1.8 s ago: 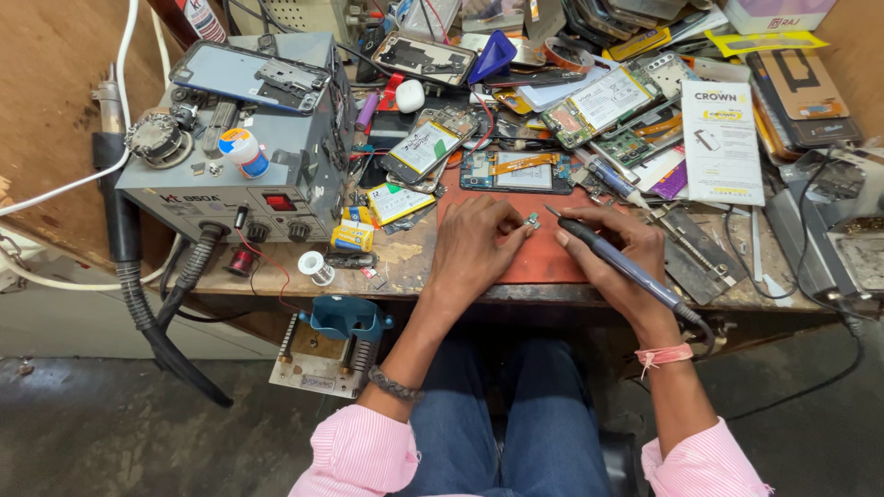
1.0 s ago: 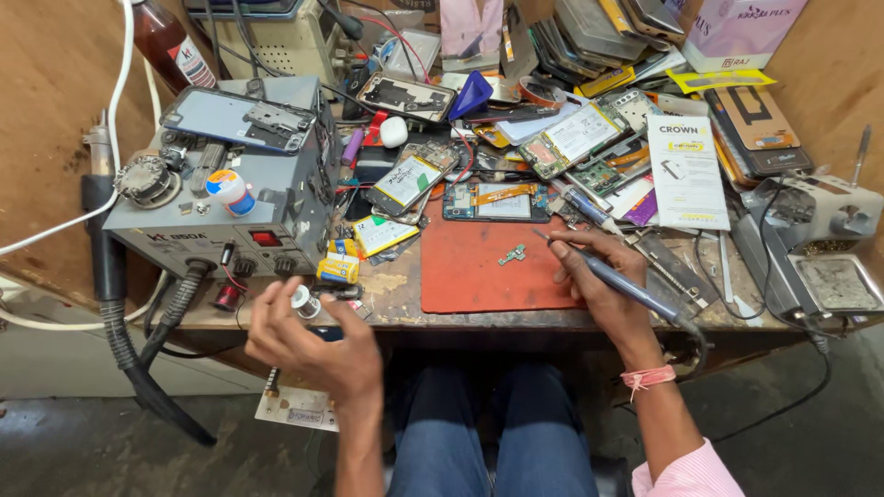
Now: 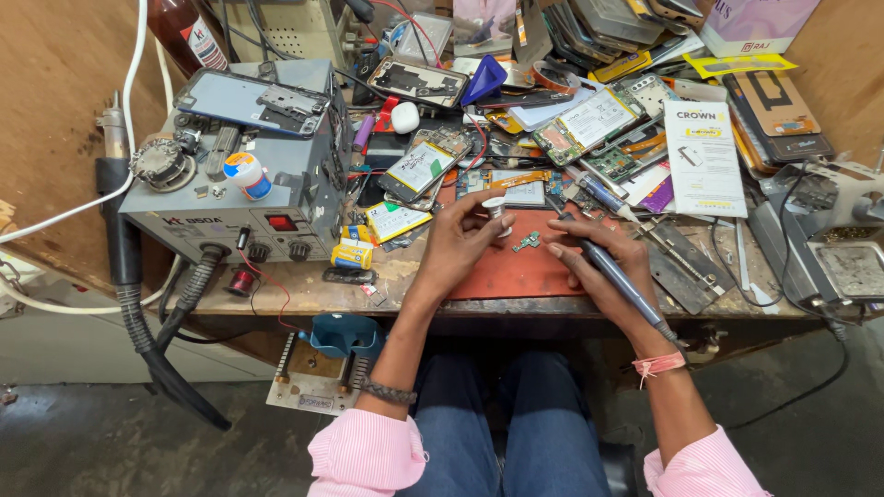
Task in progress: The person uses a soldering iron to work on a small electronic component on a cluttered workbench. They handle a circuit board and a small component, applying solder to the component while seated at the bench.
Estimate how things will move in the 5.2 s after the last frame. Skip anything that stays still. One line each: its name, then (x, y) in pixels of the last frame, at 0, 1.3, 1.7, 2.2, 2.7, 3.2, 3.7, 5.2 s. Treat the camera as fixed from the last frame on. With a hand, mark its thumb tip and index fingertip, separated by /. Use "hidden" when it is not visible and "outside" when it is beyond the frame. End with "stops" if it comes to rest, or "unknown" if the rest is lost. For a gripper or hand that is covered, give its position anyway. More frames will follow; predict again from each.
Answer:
blue-grey soldering iron: (616, 275) (590, 258) (579, 259) (583, 258) (571, 262) (579, 258) (585, 254) (600, 253)
left hand: (512, 222)/(508, 193) (508, 222)/(501, 206) (504, 219)/(496, 198) (501, 224)/(495, 202) (501, 229)/(496, 209) (496, 226)/(493, 202) (506, 230)/(498, 209) (512, 237)/(511, 216)
right hand: (554, 249)/(555, 222) (532, 240)/(541, 205) (533, 241)/(538, 204) (545, 236)/(542, 201) (519, 251)/(532, 205) (541, 243)/(539, 202) (536, 247)/(544, 203) (540, 238)/(550, 199)

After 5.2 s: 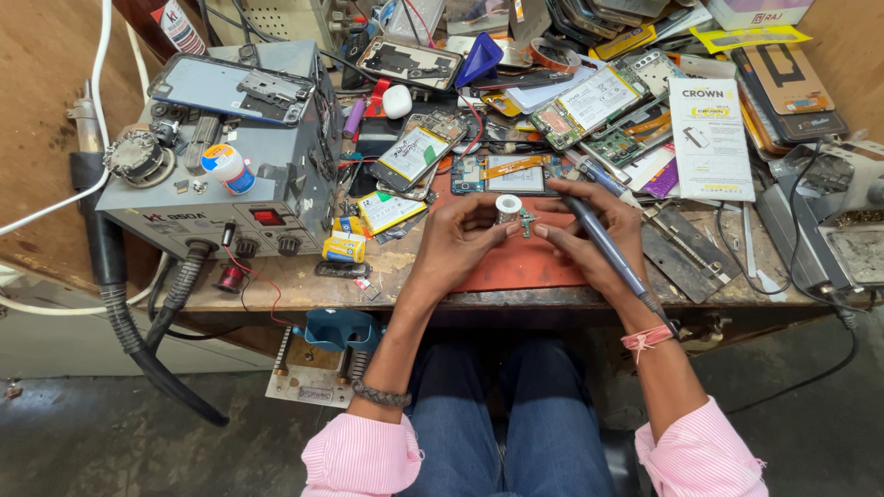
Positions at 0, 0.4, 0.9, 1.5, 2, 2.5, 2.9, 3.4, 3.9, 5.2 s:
blue-grey soldering iron: (605, 243) (603, 246) (608, 244) (609, 246) (610, 245) (641, 230) (642, 230) (638, 239) (639, 243) (626, 254)
white spool of solder wire: (507, 211) (515, 218) (502, 206) (512, 212) (505, 213) (506, 205) (501, 209) (493, 207) (498, 193) (518, 220)
left hand: (512, 227)/(511, 205) (518, 237)/(515, 209) (512, 221)/(506, 199) (518, 231)/(509, 204) (515, 230)/(509, 208) (510, 219)/(504, 193) (509, 225)/(503, 199) (502, 219)/(491, 199) (508, 207)/(498, 187) (525, 234)/(513, 220)
right hand: (541, 228)/(552, 186) (540, 227)/(546, 194) (543, 226)/(550, 192) (542, 229)/(553, 187) (548, 225)/(555, 190) (593, 195)/(588, 187) (597, 197)/(590, 181) (571, 223)/(578, 222) (567, 221)/(576, 222) (551, 230)/(560, 201)

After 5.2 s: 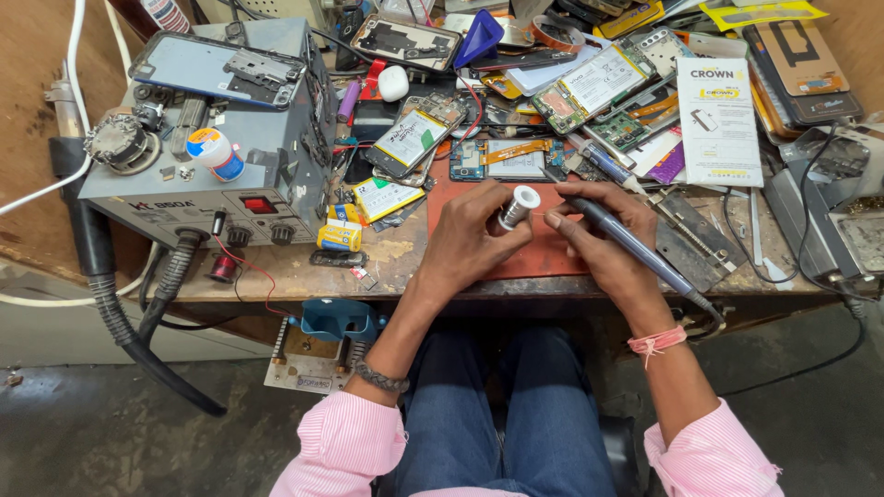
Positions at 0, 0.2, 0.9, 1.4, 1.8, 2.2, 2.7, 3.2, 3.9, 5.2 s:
white spool of solder wire: (518, 207) (499, 198) (503, 206) stops
left hand: (525, 222)/(512, 208) (508, 211)/(499, 196) (509, 218)/(504, 201) stops
right hand: (552, 218)/(561, 187) (579, 200)/(565, 189) (581, 212)/(582, 208) (561, 221)/(575, 222) stops

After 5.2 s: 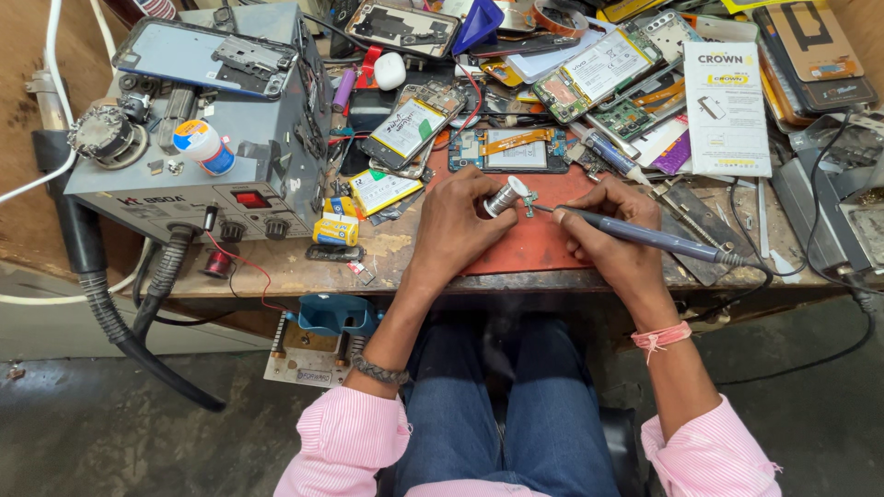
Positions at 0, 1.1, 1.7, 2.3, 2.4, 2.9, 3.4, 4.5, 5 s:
blue-grey soldering iron: (637, 233) (634, 238) (653, 220) (650, 216) (651, 214) (846, 252) outside outside outside
right hand: (560, 212)/(573, 215) (559, 218)/(571, 217) (575, 192)/(573, 187) (577, 197)/(578, 183) (574, 200)/(575, 190) (804, 224)/(818, 209) outside outside outside

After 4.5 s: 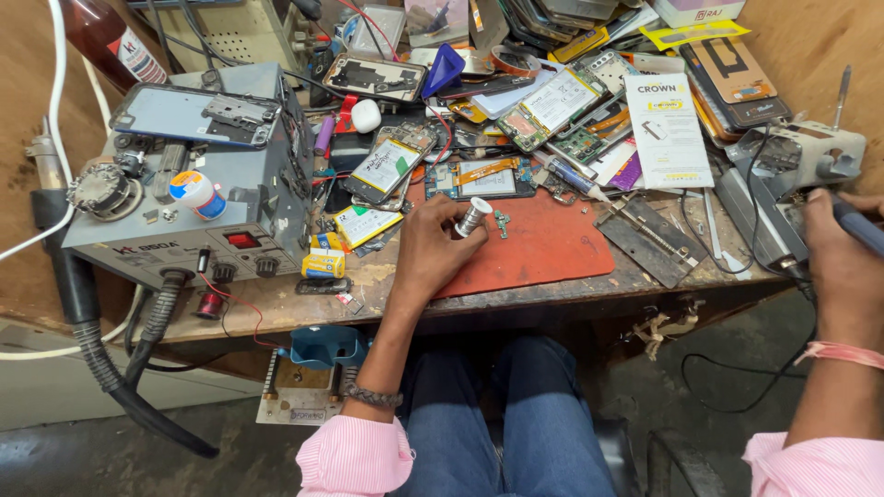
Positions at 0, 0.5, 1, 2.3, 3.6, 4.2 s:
blue-grey soldering iron: (858, 225) (863, 242) (844, 224) (622, 252) (612, 251) (606, 253)
right hand: (819, 215)/(832, 216) (825, 230)/(848, 220) (855, 245)/(854, 236) (563, 219)/(559, 203) (549, 234)/(547, 231) (542, 241)/(543, 234)

